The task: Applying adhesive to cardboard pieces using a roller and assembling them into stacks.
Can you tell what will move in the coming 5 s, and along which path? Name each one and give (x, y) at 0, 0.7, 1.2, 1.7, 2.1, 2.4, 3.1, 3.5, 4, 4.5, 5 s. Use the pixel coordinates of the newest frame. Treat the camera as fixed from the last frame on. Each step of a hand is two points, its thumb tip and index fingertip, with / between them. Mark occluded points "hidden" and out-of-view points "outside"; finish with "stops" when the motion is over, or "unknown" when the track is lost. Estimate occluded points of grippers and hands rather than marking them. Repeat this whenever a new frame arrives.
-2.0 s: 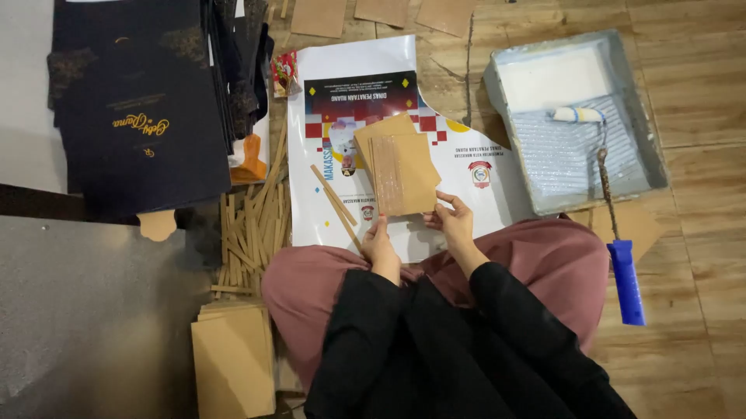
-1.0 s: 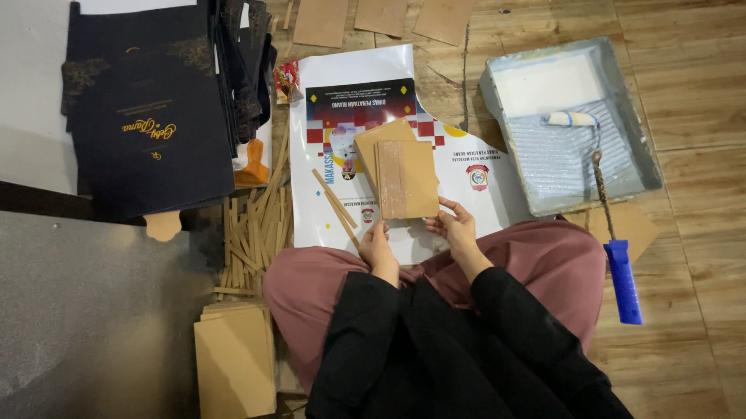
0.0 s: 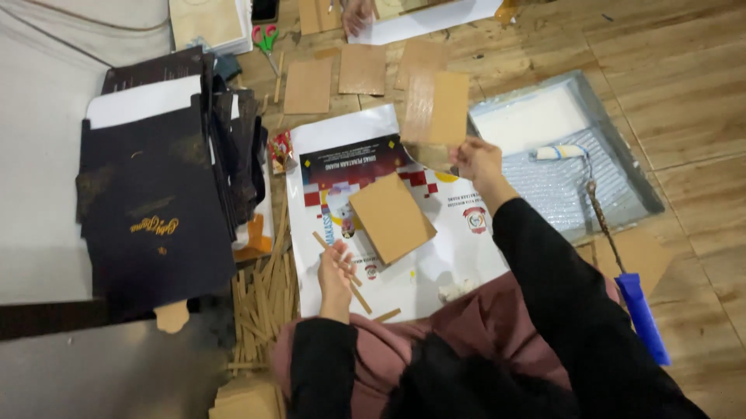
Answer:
brown cardboard piece with a glossy band: (436, 107) (495, 48) (487, 42) (489, 75) stops
paint roller with blue handle: (604, 227) (604, 227) (604, 227) (604, 227) (604, 227) (604, 227) (612, 223) (609, 216) (585, 205) (585, 205) (625, 244)
left hand: (331, 247)/(338, 241) (332, 242)/(348, 237) (338, 240)/(345, 237) (339, 255)/(345, 253) (329, 261)/(344, 277) (354, 255)/(359, 254) (326, 255)/(352, 261) (371, 255)/(375, 255) (387, 264)/(385, 261) stops
right hand: (466, 145)/(462, 140) (511, 77)/(508, 73) (513, 73)/(510, 67) (464, 260)/(459, 258) (470, 296)/(459, 288) (514, 268)/(508, 257) (622, 271)/(634, 264) (636, 262)/(629, 226) (615, 248)/(602, 218) (620, 247)/(598, 220) (681, 294)/(651, 257)

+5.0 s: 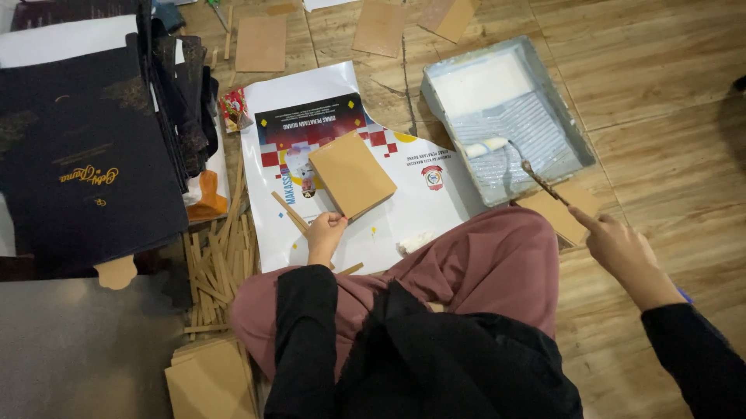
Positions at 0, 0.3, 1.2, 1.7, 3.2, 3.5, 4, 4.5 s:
paint roller with blue handle: (555, 194) (581, 205) (584, 197) (566, 187) (556, 192) stops
plain brown cardboard piece: hidden hidden hidden hidden (297, 142) (377, 212) (382, 219) (404, 198)
left hand: (344, 221)/(340, 222) (344, 221)/(343, 226) (345, 221)/(341, 227) (338, 217)/(337, 225) (269, 173)/(268, 174) (332, 211)/(336, 208) (365, 219)/(345, 202) (251, 224)/(249, 221)
right hand: (597, 236)/(575, 206) (632, 243)/(609, 217) (613, 239)/(604, 213) (582, 224)/(586, 200) (432, 212)/(422, 206) (413, 197)/(406, 195) (414, 220)/(410, 219) (433, 200)/(429, 198)

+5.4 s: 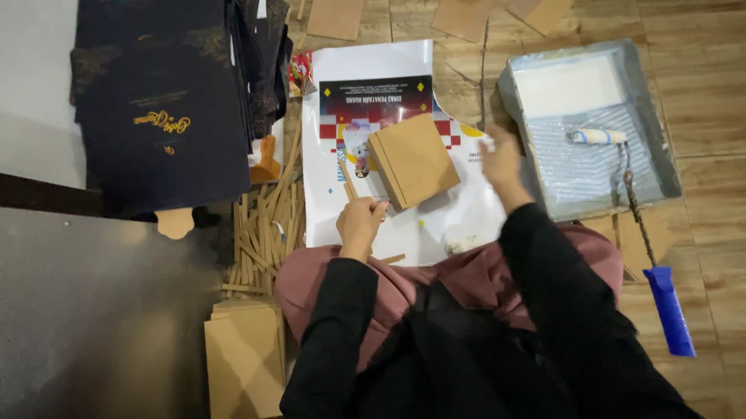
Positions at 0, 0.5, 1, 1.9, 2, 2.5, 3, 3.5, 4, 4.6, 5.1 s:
paint roller with blue handle: (638, 215) (632, 222) (641, 203) (460, 196) (462, 200) (487, 225) (502, 245) (470, 217) (474, 233) (466, 222) (488, 243)
left hand: (384, 206)/(379, 216) (404, 195)/(385, 213) (400, 203)/(395, 211) (402, 219)/(401, 218) (402, 219)/(402, 218) (403, 217)/(404, 218) (404, 215)/(404, 214) (405, 219)/(405, 217) (406, 217)/(407, 218) (406, 217)/(406, 216) (376, 205)/(377, 200)
right hand: (480, 143)/(489, 129) (631, 250)/(657, 252) (658, 254)/(657, 233) (487, 238)/(469, 202) (490, 247)/(472, 209) (518, 273)/(500, 242) (539, 301)/(519, 263) (506, 268)/(482, 230) (510, 286)/(488, 248) (498, 280)/(480, 238) (526, 294)/(504, 257)

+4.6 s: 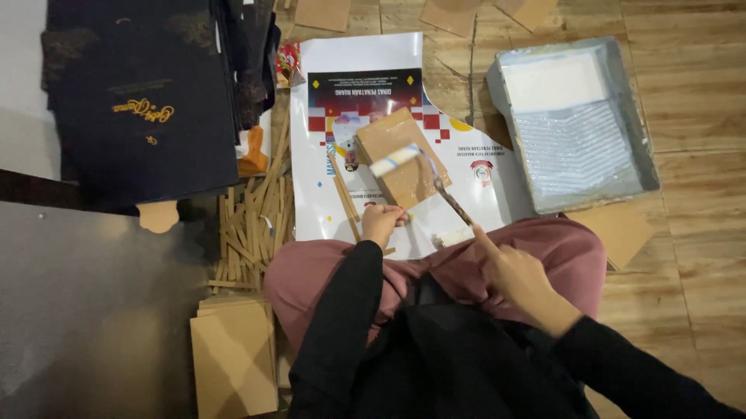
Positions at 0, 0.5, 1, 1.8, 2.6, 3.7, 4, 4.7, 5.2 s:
paint roller with blue handle: (462, 213) (483, 233) (494, 247) (492, 253) (503, 228) (482, 247) (511, 266) (604, 210) (534, 188)
left hand: (401, 211)/(401, 210) (371, 199)/(372, 195) (366, 194)/(371, 194) (354, 192)/(372, 193) (403, 209)/(402, 213) (345, 189)/(358, 196) (352, 195)/(362, 197) (403, 201)/(403, 207) (400, 214)/(398, 215)
right hand: (493, 270)/(475, 229) (521, 284)/(499, 247) (532, 303)/(514, 265) (526, 307)/(513, 265) (534, 276)/(514, 243) (526, 299)/(501, 263) (556, 326)/(532, 279) (620, 248)/(622, 229) (556, 230)/(546, 202)

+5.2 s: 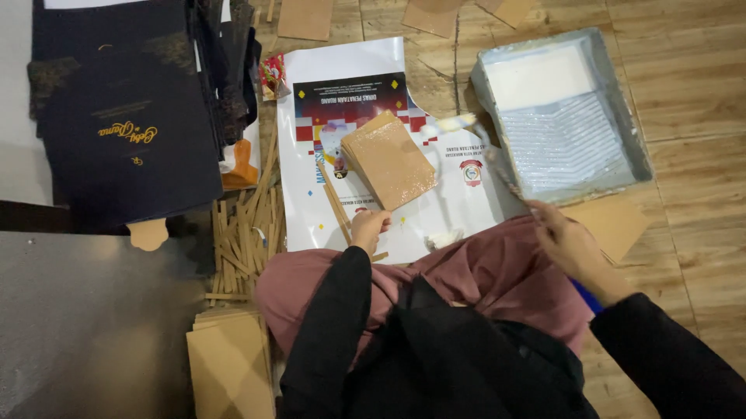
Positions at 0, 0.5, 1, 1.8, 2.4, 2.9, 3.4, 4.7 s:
paint roller with blue handle: (514, 190) (469, 168) (490, 215) (508, 235) (605, 208) (604, 196) stops
plain brown cardboard piece: (392, 164) (392, 165) (392, 164) (397, 163) (398, 157) (399, 160) (400, 166) (413, 193)
left hand: (389, 218)/(387, 220) (388, 217)/(386, 219) (389, 214)/(387, 216) (388, 211)/(388, 217) (390, 202)/(390, 206) (387, 203)/(388, 204) (386, 212)/(384, 212) (385, 233)/(387, 236)
right hand: (540, 230)/(529, 202) (489, 201)/(476, 173) (525, 258)/(506, 228) (546, 279)/(525, 244) (629, 244)/(637, 220) (516, 201)/(510, 195) (447, 191)/(442, 187) (449, 222)/(447, 215)

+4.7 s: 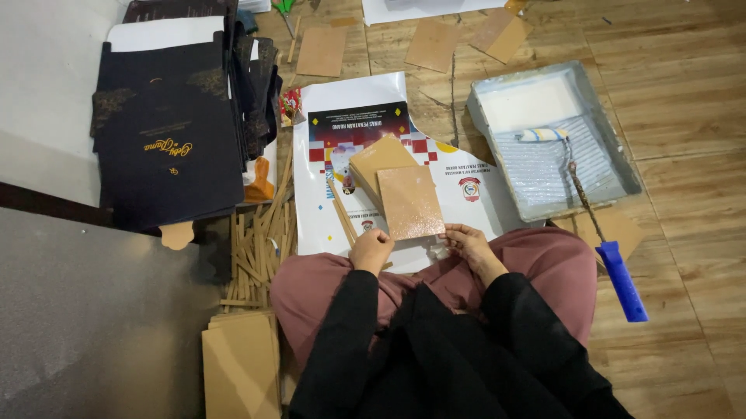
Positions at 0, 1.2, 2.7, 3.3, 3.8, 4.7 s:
paint roller with blue handle: (585, 201) (585, 201) (585, 201) (585, 201) (591, 197) (573, 176)
plain brown cardboard piece: (410, 203) (410, 200) (388, 24) (377, 46) stops
left hand: (387, 242)/(389, 245) (384, 240)/(386, 242) (366, 188)/(372, 188) (371, 205)/(374, 202) (380, 217)/(386, 222) (394, 221)/(391, 227)
right hand: (447, 232)/(445, 227) (448, 230)/(443, 226) (432, 69)/(433, 65) (555, 164)/(552, 152) (594, 234)/(613, 226) (600, 214)/(591, 182)

